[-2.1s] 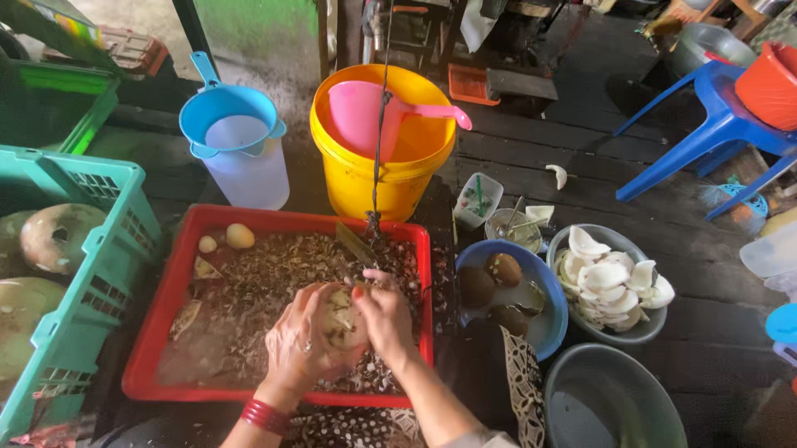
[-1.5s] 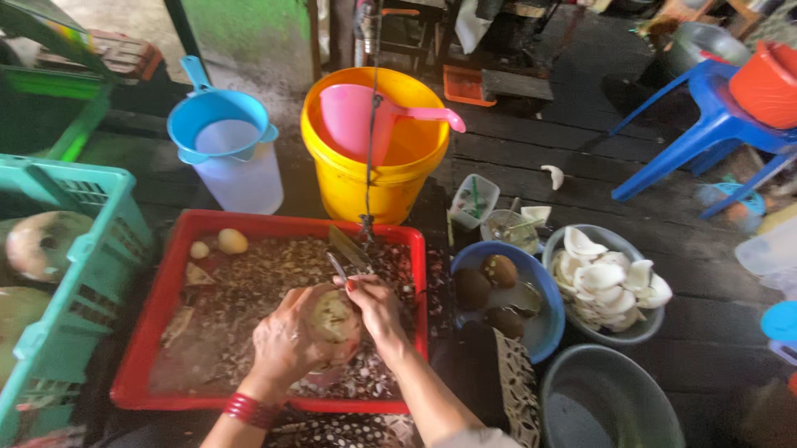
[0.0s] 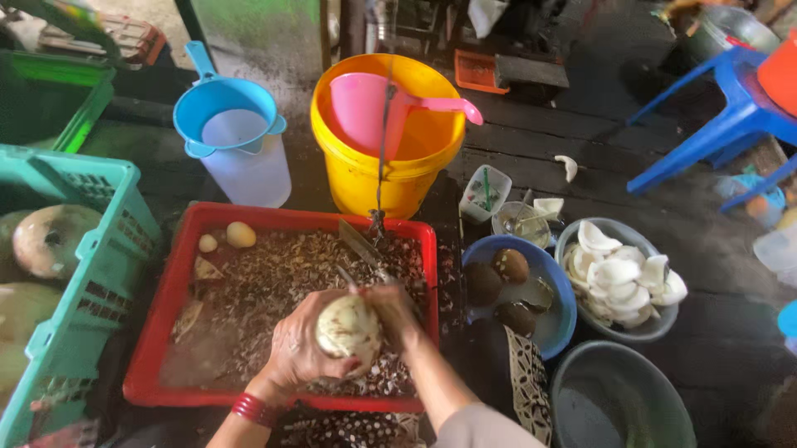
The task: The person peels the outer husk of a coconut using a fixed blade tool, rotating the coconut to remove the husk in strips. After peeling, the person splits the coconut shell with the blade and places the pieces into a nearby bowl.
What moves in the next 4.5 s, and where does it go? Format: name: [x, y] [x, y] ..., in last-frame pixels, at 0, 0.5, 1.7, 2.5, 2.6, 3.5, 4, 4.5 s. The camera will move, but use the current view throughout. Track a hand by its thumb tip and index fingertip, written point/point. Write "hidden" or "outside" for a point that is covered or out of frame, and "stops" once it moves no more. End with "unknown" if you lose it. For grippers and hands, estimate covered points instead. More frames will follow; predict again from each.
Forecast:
peeled coconut: [347, 332] [342, 339] [332, 338] [339, 323] [338, 324] [338, 332] [344, 333] [344, 335]
small peeling knife: [349, 280] [362, 282] [340, 298] [357, 286] [357, 268] [357, 296] [349, 268] [369, 281]
left hand: [362, 364]/[343, 296] [351, 382]/[336, 303] [353, 345]/[329, 302] [358, 346]/[335, 288] [355, 352]/[339, 292] [355, 348]/[342, 287] [357, 357]/[339, 297] [361, 365]/[333, 294]
right hand: [358, 304]/[357, 303] [372, 303]/[355, 308] [346, 295]/[345, 287] [364, 300]/[358, 288] [366, 298]/[352, 298] [347, 301]/[342, 290] [364, 286]/[350, 281] [377, 298]/[362, 296]

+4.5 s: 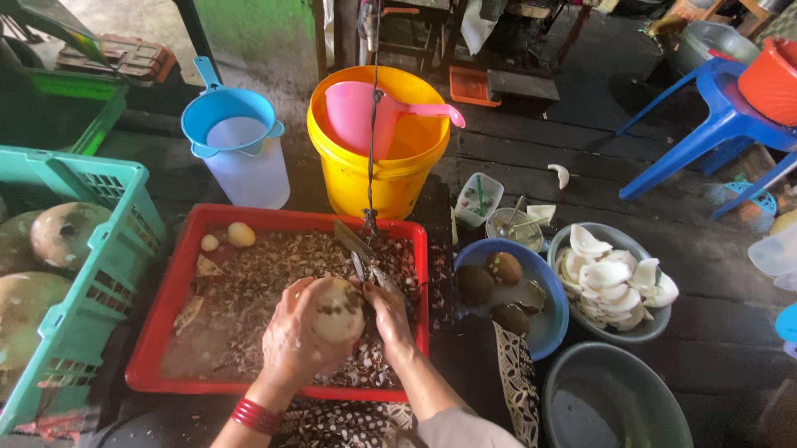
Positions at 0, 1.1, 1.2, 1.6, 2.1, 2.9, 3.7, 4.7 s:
peeled coconut: [334, 315] [332, 319] [326, 320] [320, 328] [335, 324] [327, 319] [327, 329] [334, 332]
small peeling knife: [360, 270] [355, 263] [343, 298] [316, 299] [337, 272] [342, 282] [332, 292] [356, 287]
right hand: [368, 286]/[353, 285] [360, 292]/[346, 285] [348, 305]/[340, 293] [341, 298]/[337, 304] [348, 295]/[339, 292] [343, 300]/[338, 296] [336, 290]/[332, 284] [345, 286]/[341, 281]

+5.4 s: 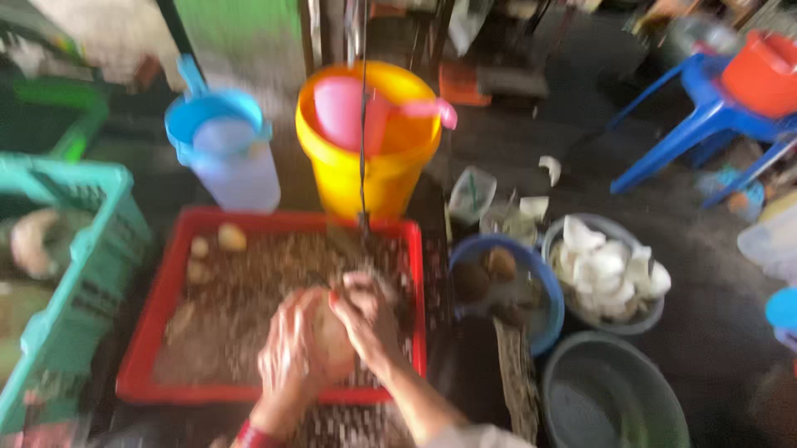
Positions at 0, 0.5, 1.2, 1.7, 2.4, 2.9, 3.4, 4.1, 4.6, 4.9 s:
peeled coconut: [329, 330] [324, 322] [326, 332] [332, 319] [333, 318] [333, 321] [336, 318] [335, 319] [332, 309] [336, 305]
small peeling knife: [339, 285] [347, 271] [331, 297] [365, 261] [344, 261] [356, 268] [356, 268] [351, 267] [300, 304] [304, 298]
left hand: [348, 347]/[313, 286] [346, 330]/[293, 275] [353, 336]/[322, 285] [358, 353]/[311, 275] [347, 345]/[329, 282] [347, 366]/[335, 287] [352, 347]/[330, 281] [353, 363]/[325, 279] [351, 332]/[326, 282] [353, 327]/[329, 275]
right hand: [343, 290]/[340, 289] [362, 287]/[347, 285] [340, 309]/[339, 297] [366, 283]/[353, 279] [347, 299]/[341, 302] [367, 285]/[359, 280] [346, 285]/[340, 288] [360, 289]/[351, 289] [327, 306]/[332, 293] [330, 298]/[332, 280]

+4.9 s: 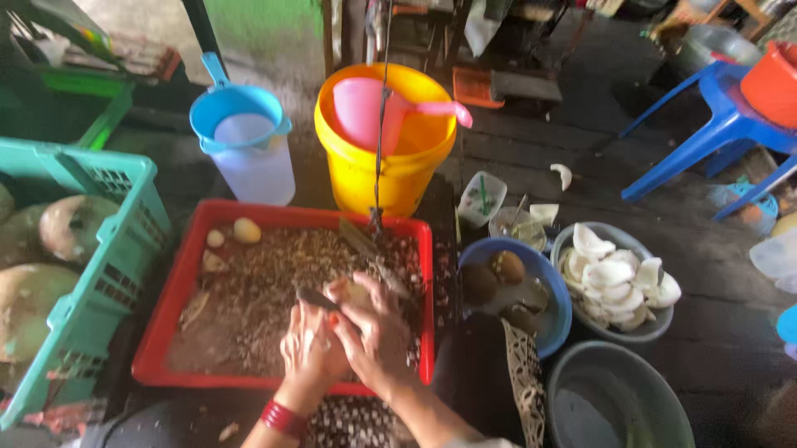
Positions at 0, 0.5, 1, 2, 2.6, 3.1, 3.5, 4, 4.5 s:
peeled coconut: [349, 309] [314, 298] [297, 290] [287, 293] [280, 289] [280, 292] [281, 287] [286, 295] [271, 295]
small peeling knife: [319, 300] [390, 316] [405, 368] stops
large cleaver knife: [366, 249] [366, 249] [361, 253] [365, 290] [281, 297] [283, 306] [306, 321] [298, 294] [305, 294]
left hand: [364, 331]/[343, 279] [277, 292]/[308, 267] [233, 285]/[294, 264] [240, 299]/[283, 275] [234, 300]/[273, 271] [230, 302]/[269, 272] [234, 302]/[269, 276] [250, 304]/[280, 280] [210, 291]/[269, 269]
right hand: [344, 301]/[345, 284] [386, 315]/[385, 303] [389, 306]/[384, 305] [376, 320]/[378, 319] [341, 355]/[330, 315] [338, 355]/[332, 343] [339, 350]/[342, 350] [336, 328]/[340, 327] [349, 349]/[347, 347]

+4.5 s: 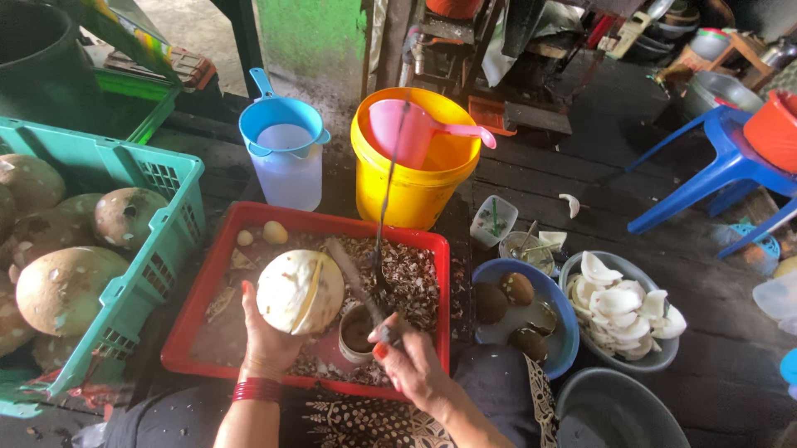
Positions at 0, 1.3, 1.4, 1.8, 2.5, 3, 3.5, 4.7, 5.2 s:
peeled coconut: [300, 292] [296, 290] [293, 292] [307, 294] [356, 303] [353, 312] [332, 325] outside [393, 366]
large cleaver knife: [356, 284] [360, 292] [378, 334] [539, 324] [639, 224] [535, 320] [501, 301] [461, 278] [532, 273]
hanging black cord: [382, 212] [382, 212] [382, 212] [507, 233] [543, 183] [531, 256] hidden [424, 201] [424, 201]
left hand: [247, 283]/[299, 268] [247, 273]/[285, 263] [241, 274]/[282, 263] [256, 275]/[294, 262] [313, 277]/[352, 274] [308, 286]/[347, 282] [280, 298]/[335, 285] [475, 400]/[514, 407] [389, 313]/[422, 302]
right hand: [377, 346]/[372, 345] [405, 373]/[406, 287] [436, 385]/[417, 302] [590, 352]/[572, 293] [592, 283]/[651, 259] [584, 327]/[570, 301] [547, 349]/[525, 293] [512, 314]/[508, 282] [573, 329]/[566, 285]

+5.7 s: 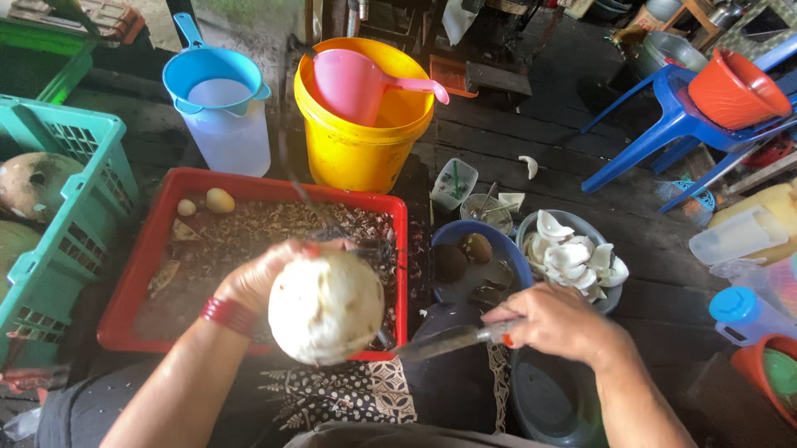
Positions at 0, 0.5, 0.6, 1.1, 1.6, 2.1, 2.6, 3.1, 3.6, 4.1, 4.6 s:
peeled coconut: [325, 305] [317, 288] [309, 278] [286, 275] [271, 268] [285, 267] [273, 258] [281, 259] [275, 274] [315, 293] [320, 286]
large cleaver knife: [448, 341] [403, 352] [390, 338] [397, 285] [362, 262] [300, 277] [315, 282] [295, 250] [338, 266] [323, 235] [323, 235]
left hand: [313, 247]/[355, 253] [277, 253]/[322, 256] [263, 254]/[306, 248] [226, 251]/[282, 242] [217, 247]/[251, 237] [215, 257]/[281, 245] [248, 269]/[244, 226] [271, 281]/[229, 237] [236, 272]/[248, 256] [316, 315]/[302, 257] [297, 322]/[291, 261]
right hand: [512, 336]/[489, 314] [458, 313]/[471, 268] [452, 317]/[472, 281] [435, 346]/[413, 330] [385, 323]/[354, 320] [336, 319]/[328, 328] [366, 317]/[352, 336] [339, 305]/[342, 303] [345, 293]/[362, 242] [345, 326]/[327, 257] [386, 292]/[357, 237]

